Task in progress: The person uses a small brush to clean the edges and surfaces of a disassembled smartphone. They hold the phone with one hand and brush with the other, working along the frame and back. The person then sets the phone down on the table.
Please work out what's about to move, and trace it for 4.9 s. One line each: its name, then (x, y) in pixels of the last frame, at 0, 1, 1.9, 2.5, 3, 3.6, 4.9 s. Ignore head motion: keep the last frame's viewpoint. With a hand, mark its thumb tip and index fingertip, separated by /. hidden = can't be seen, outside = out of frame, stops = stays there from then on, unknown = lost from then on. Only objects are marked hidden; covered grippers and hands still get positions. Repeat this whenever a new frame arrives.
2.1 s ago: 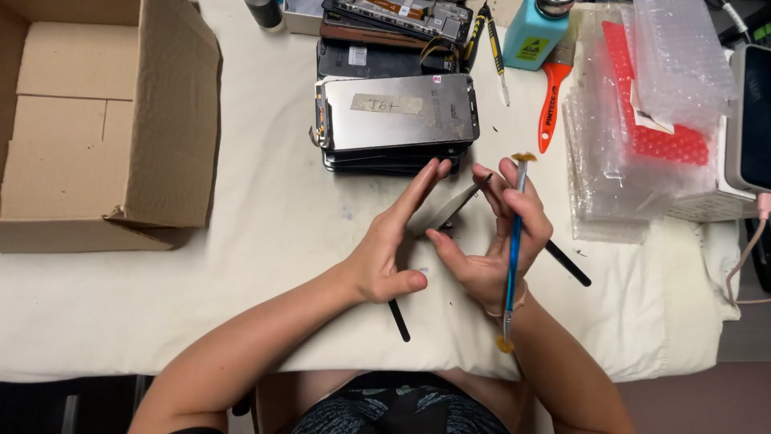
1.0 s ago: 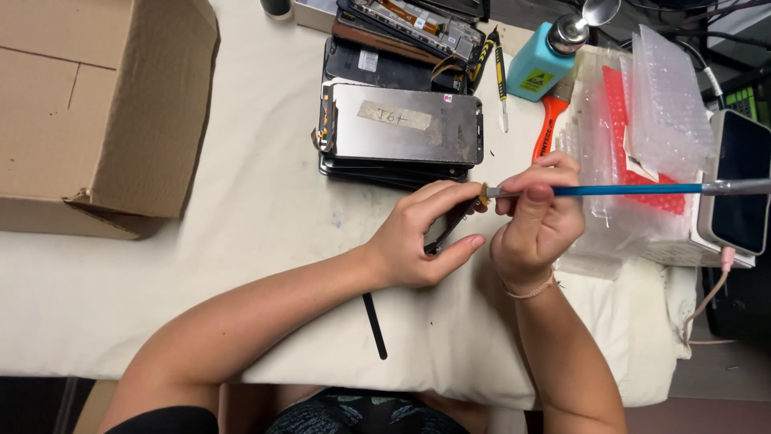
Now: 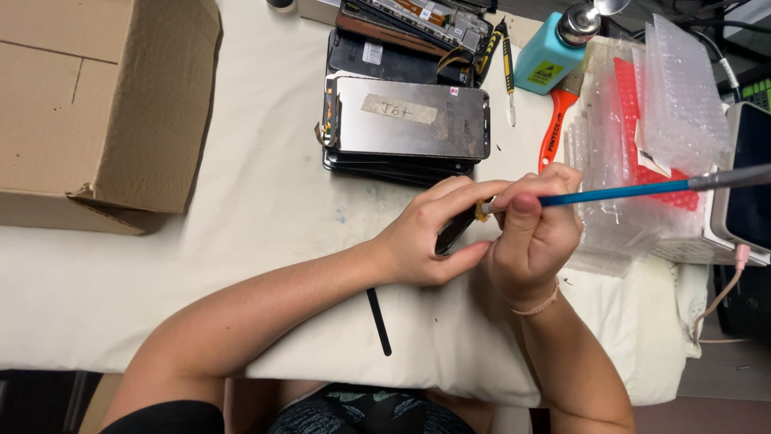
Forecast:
blue double-ended brush: (630, 192) (590, 280) (613, 242) (585, 280) (608, 248) (593, 268) (598, 246)
left hand: (489, 243)/(513, 184) (477, 251)/(514, 186) (476, 244)/(515, 187) (477, 249)/(513, 190) (478, 237)/(516, 189) (484, 238)/(514, 188) (462, 243)/(505, 187)
right hand: (527, 199)/(498, 206) (475, 262)/(455, 249) (499, 238)/(473, 232) (474, 258)/(456, 253) (491, 230)/(473, 231) (485, 249)/(461, 245) (487, 234)/(466, 235)

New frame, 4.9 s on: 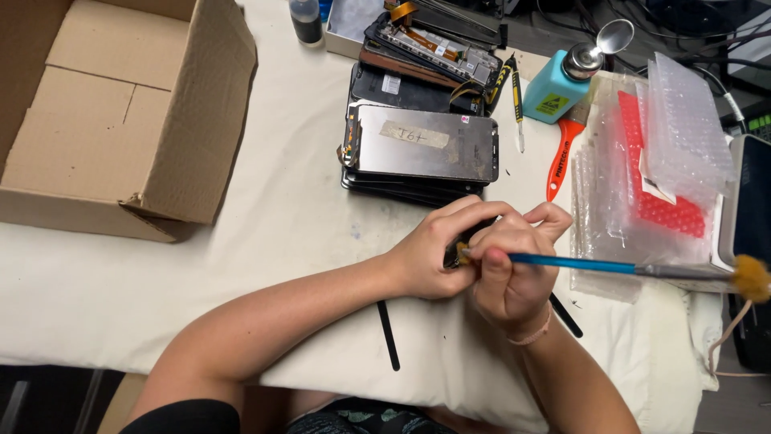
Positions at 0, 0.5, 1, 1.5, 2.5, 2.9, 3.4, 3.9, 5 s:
blue double-ended brush: (599, 265) (586, 277) (573, 275) (591, 265) (609, 249) (619, 236) (617, 242) (615, 222) (630, 188)
left hand: (471, 261)/(513, 209) (474, 262)/(519, 209) (488, 264)/(515, 213) (476, 259)/(516, 208) (475, 258)/(512, 208) (481, 251)/(513, 209) (479, 253)/(513, 212) (483, 253)/(514, 218) (485, 250)/(509, 223)
right hand: (493, 252)/(474, 253) (485, 255)/(469, 258) (481, 258)/(465, 260) (490, 247)/(472, 253) (498, 233)/(480, 245) (506, 223)/(487, 236) (503, 221)/(494, 233) (511, 212)/(487, 228) (543, 189)/(511, 209)

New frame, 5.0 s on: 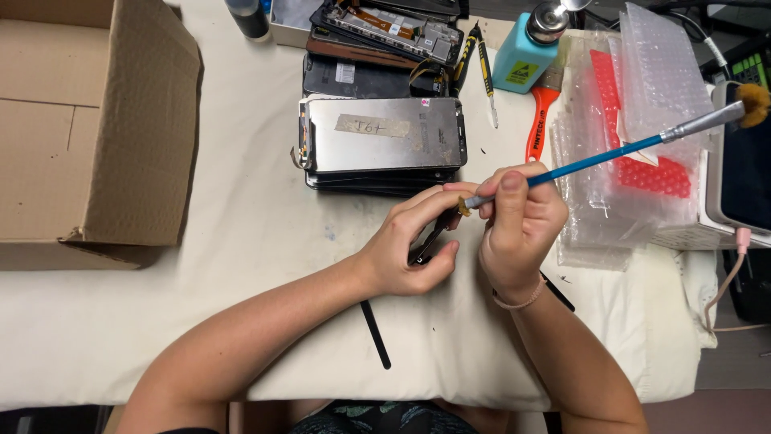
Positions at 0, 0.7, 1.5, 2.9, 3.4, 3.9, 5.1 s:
blue double-ended brush: (602, 157) (611, 179) (598, 226) (562, 271) (523, 348) (562, 325) (546, 234)
left hand: (458, 239)/(479, 208) (461, 237)/(487, 195) (456, 242)/(482, 199) (451, 254)/(485, 197) (459, 257)/(487, 199) (461, 257)/(487, 196) (449, 248)/(484, 195)
right hand: (512, 167)/(482, 192) (506, 178)/(480, 202) (468, 217)/(458, 234) (447, 253)/(435, 259) (434, 294)/(430, 270) (451, 285)/(441, 264) (446, 238)/(438, 250)

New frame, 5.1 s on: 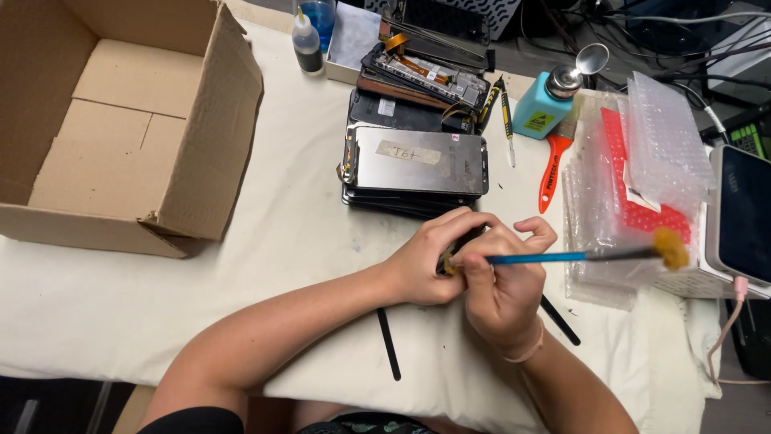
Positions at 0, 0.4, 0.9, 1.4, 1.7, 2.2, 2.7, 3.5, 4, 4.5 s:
disassembled smartphone: (459, 246) (454, 250) (455, 245) (454, 248) (450, 252) (449, 247) (428, 266) (455, 251) (457, 248) (469, 247)
blue double-ended brush: (554, 257) (563, 249) (535, 268) (557, 252) (560, 237) (630, 164) (702, 125) (614, 38) (641, 147) (608, 222)
left hand: (465, 267)/(500, 222) (469, 265)/(504, 219) (479, 271)/(500, 224) (464, 260)/(500, 220) (469, 262)/(499, 221) (420, 280)/(469, 218) (439, 266)/(433, 224) (447, 292)/(461, 233) (444, 266)/(465, 233) (444, 271)/(472, 240)
right hand: (467, 252)/(457, 265) (479, 240)/(466, 254) (460, 258)/(451, 266) (472, 244)/(460, 255) (477, 234)/(467, 246) (604, 160)/(568, 170) (649, 119)/(618, 121) (593, 49)/(574, 62) (564, 165)/(560, 159) (539, 216)/(524, 220)

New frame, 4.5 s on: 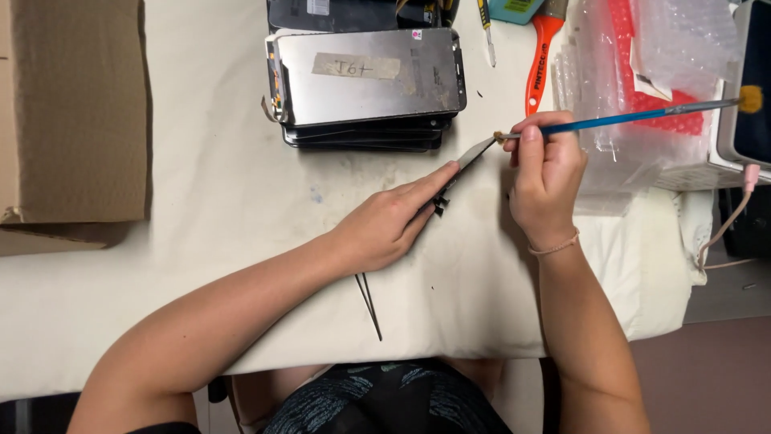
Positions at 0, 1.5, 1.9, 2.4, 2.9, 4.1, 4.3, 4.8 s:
blue double-ended brush: (622, 118) (588, 113) (557, 161) (522, 198) (527, 213) (498, 224) (524, 212) (530, 204)
right hand: (536, 122)/(517, 130) (503, 135)/(489, 142) (474, 168)/(464, 173) (444, 196)/(441, 201) (448, 203)/(438, 209) (430, 215)/(422, 216) (445, 201)/(437, 200) (455, 193)/(446, 195)

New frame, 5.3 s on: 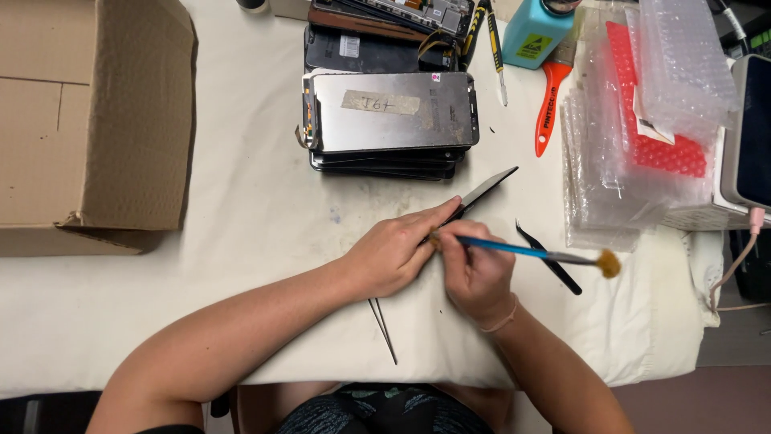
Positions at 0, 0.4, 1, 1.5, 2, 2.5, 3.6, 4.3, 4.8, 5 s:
blue double-ended brush: (518, 250) (514, 254) (528, 246) (507, 261) (522, 249) (526, 242) (579, 203) (582, 196) (601, 188) (597, 187)
right hand: (446, 232)/(441, 231) (440, 233)/(434, 234) (461, 223)/(451, 224) (440, 233)/(437, 232) (445, 233)/(443, 233) (454, 225)/(452, 230) (499, 191)/(493, 196) (499, 189)/(489, 197) (518, 176)/(505, 181) (516, 177)/(504, 180)

